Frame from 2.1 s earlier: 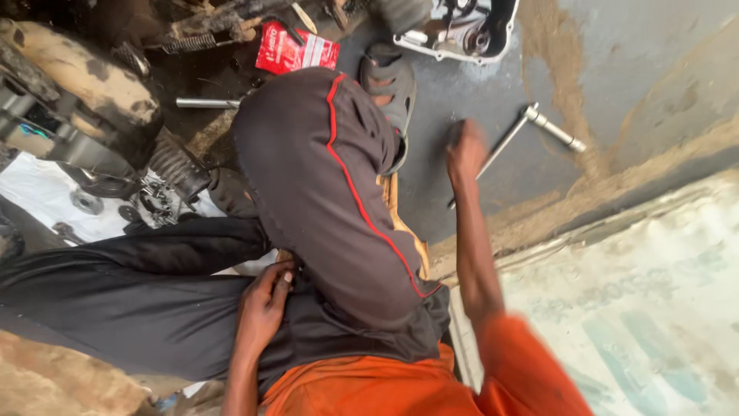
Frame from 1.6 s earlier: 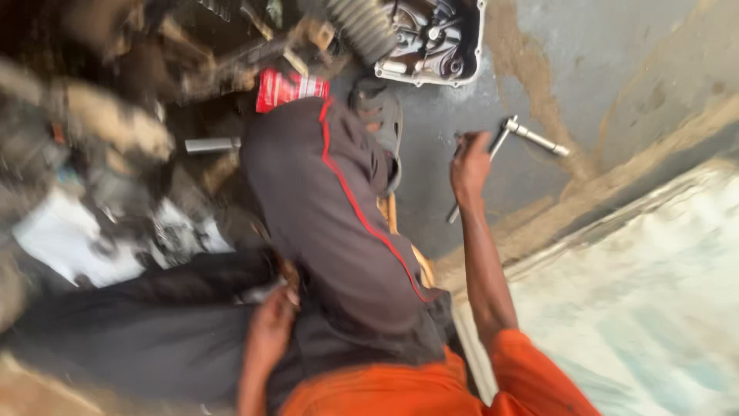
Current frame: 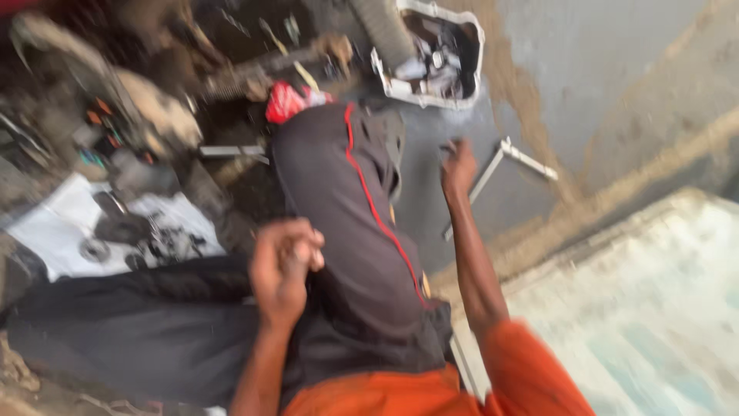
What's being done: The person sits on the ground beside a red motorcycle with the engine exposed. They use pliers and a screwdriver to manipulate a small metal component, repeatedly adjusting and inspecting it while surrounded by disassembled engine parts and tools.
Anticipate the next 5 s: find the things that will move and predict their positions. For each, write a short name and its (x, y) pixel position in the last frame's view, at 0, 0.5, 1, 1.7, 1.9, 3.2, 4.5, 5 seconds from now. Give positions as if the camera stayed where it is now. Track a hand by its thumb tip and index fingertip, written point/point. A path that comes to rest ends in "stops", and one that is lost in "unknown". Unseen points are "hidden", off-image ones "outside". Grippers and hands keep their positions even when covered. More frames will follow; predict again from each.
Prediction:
small metal socket: (449, 147) (454, 160) (455, 168) (473, 165) (461, 157) (439, 230) (295, 218) (262, 236)
left hand: (303, 243)/(302, 227) (296, 239)/(296, 231) (297, 241)/(300, 234) (310, 245)/(313, 238) (301, 243)/(304, 237) (389, 269)/(377, 238) (277, 210)/(289, 199) (271, 243)/(280, 229)
right hand: (455, 130)/(460, 132) (453, 153)/(461, 155) (451, 163)/(460, 166) (468, 155)/(470, 151) (468, 140)/(465, 138) (458, 207)/(446, 217) (309, 240)/(319, 226) (548, 195)/(537, 198)

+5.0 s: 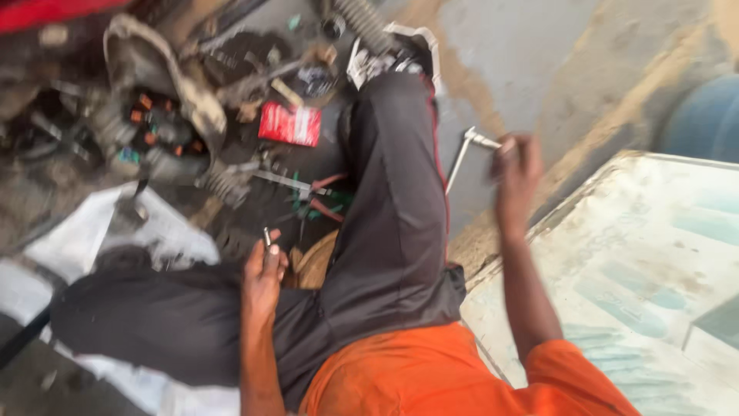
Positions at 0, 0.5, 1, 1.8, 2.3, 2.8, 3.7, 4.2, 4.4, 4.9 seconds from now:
small metal socket: (268, 239) (243, 262) (239, 265) (238, 244) (230, 231) (239, 229) (230, 216) (222, 220) (223, 222) (206, 227)
green-handled long-nose pliers: (305, 196) (305, 196) (305, 196) (299, 201) (355, 201) (349, 253) (394, 244) (318, 216) (404, 224) (429, 207)
left hand: (277, 243)/(283, 232) (242, 271)/(236, 257) (245, 284)/(227, 263) (236, 256)/(229, 254) (227, 244)/(221, 239) (240, 240)/(230, 236) (226, 228)/(229, 230) (212, 232)/(220, 236) (215, 232)/(223, 236) (205, 234)/(214, 240)
right hand: (510, 148)/(502, 154) (361, 190)/(350, 178) (313, 202)/(318, 178) (323, 188)/(322, 185) (404, 232)/(389, 227) (346, 252)/(348, 203) (347, 237)/(338, 224) (348, 233)/(336, 214) (355, 233)/(334, 214) (333, 232)/(315, 214)

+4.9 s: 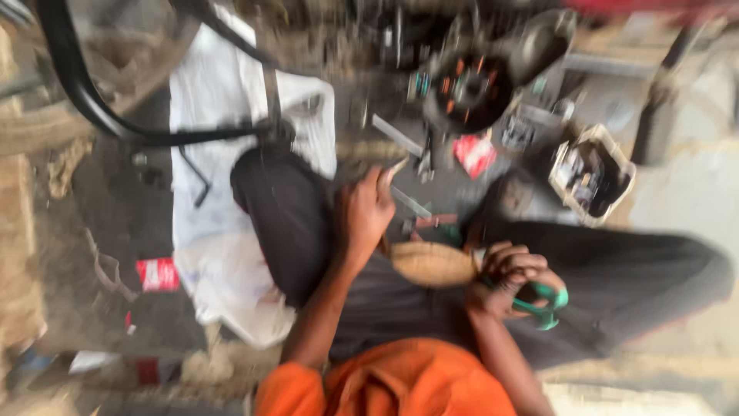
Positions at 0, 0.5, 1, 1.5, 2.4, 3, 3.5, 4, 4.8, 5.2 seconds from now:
small metal socket: (395, 169) (375, 164) (375, 185) (397, 176) (412, 163) (389, 157) (388, 153) (387, 149) (384, 164) (379, 160)
green-handled long-nose pliers: (543, 300) (503, 230) (465, 230) (483, 232) (448, 209) (512, 231) (417, 202) (548, 257) (447, 193) (456, 215)
left hand: (391, 173)/(388, 181) (374, 170)/(377, 168) (374, 191)/(387, 181) (388, 187)/(395, 190) (400, 174)/(395, 175) (381, 168)/(376, 171) (379, 165)/(376, 165) (379, 156)/(376, 154) (374, 168)/(380, 158) (375, 175)/(389, 178)
right hand: (435, 249)/(434, 225) (467, 234)/(469, 226) (474, 264)/(481, 242) (499, 268)/(479, 250) (436, 234)/(439, 222) (484, 224)/(477, 215) (437, 233)/(436, 221) (457, 228)/(460, 212) (447, 226)/(441, 222) (465, 268)/(445, 251)

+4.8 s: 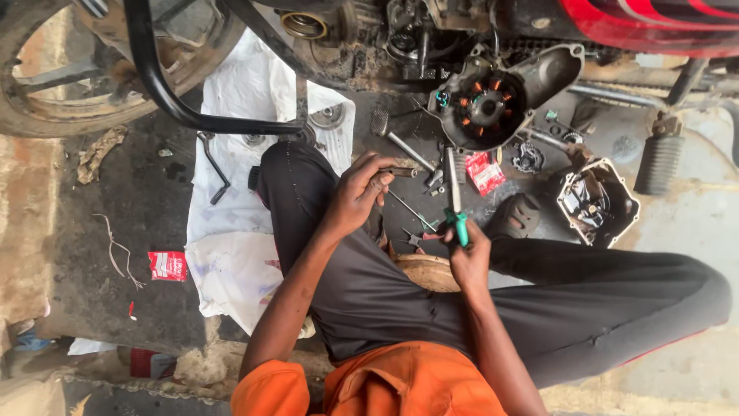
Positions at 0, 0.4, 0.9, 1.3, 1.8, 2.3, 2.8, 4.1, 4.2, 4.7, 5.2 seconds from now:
small metal socket: (400, 172) (396, 166) (410, 178) (410, 180) (415, 184) (416, 184) (415, 185) (430, 215) (429, 217) (420, 196) (428, 194)
green-handled long-nose pliers: (456, 208) (464, 227) (463, 237) (484, 232) (480, 241) (481, 241) (459, 245) (509, 240) (526, 239) (500, 255) (496, 257)
left hand: (390, 175)/(396, 166) (391, 180)/(403, 185) (407, 191)/(417, 189) (406, 192)/(419, 194) (413, 194)/(420, 182) (405, 196)/(415, 177) (412, 197)/(420, 176) (433, 221)/(443, 212) (433, 221)/(446, 211) (430, 203)/(431, 190) (427, 199)/(439, 202)
right hand: (455, 240)/(449, 235) (469, 280)/(451, 261) (502, 294)/(463, 276) (512, 290)/(479, 271) (517, 302)/(490, 291) (518, 303)/(491, 291) (475, 297)/(449, 280) (497, 260)/(511, 252) (510, 262)/(500, 235) (510, 306)/(512, 295) (521, 261)/(536, 288)

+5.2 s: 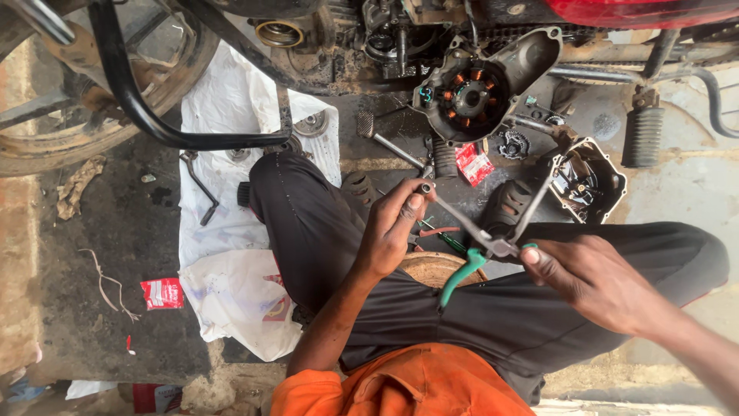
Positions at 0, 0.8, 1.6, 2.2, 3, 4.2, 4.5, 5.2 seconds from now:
small metal socket: (423, 191) (417, 192) (350, 162) (413, 142) (403, 152) (416, 169) (423, 172) (437, 177)
green-handled long-nose pliers: (497, 246) (482, 247) (522, 199) (496, 200) (473, 209) (478, 221) (488, 228) (519, 222)
left hand: (422, 195)/(434, 197) (416, 195)/(423, 186) (356, 169)/(363, 163) (410, 144)/(416, 141) (405, 156)/(413, 148) (417, 177)/(425, 164) (424, 182)/(436, 172) (443, 188)/(452, 176)
right hand: (522, 247)/(540, 272) (512, 261)/(512, 254) (522, 266)/(533, 256) (523, 254)/(518, 248) (510, 248)/(490, 230) (523, 265)/(501, 234) (541, 276)/(515, 243) (554, 258)/(537, 240)

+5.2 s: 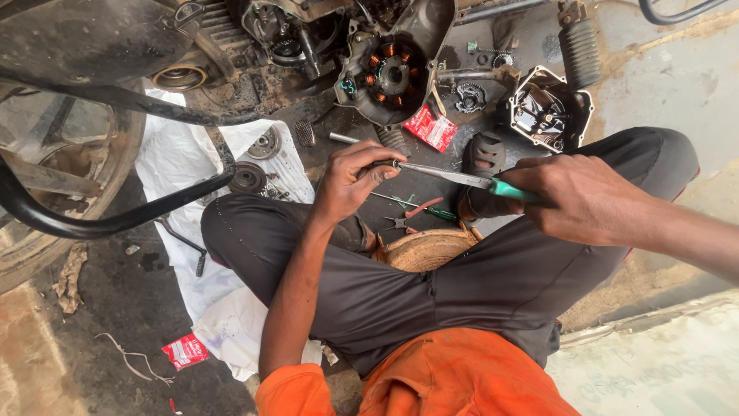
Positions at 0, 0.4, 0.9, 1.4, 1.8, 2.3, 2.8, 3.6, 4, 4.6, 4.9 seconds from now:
small metal socket: (387, 164) (389, 165) (386, 164) (363, 144) (348, 157) (342, 159) (336, 161) (332, 151) (322, 148) (367, 135) (363, 137)
green-handled long-nose pliers: (480, 183) (475, 181) (470, 180) (481, 161) (436, 182) (457, 192) (414, 198) (499, 174) (439, 173) (582, 142) (421, 173)
left hand: (397, 173)/(402, 158) (399, 173)/(403, 159) (396, 173)/(401, 156) (366, 157)/(366, 139) (340, 170)/(340, 151) (311, 180)/(323, 159) (350, 163)/(343, 150) (340, 151)/(331, 139) (318, 150)/(312, 146) (353, 146)/(355, 115) (336, 157)/(348, 130)
right hand: (524, 208)/(504, 194) (519, 206)/(500, 198) (506, 205)/(488, 193) (529, 211)/(518, 195) (449, 224)/(459, 173) (429, 213)/(434, 199) (427, 243)/(417, 212) (465, 211)/(478, 183) (438, 218)/(439, 192) (525, 169)/(544, 164) (437, 202)/(448, 176)

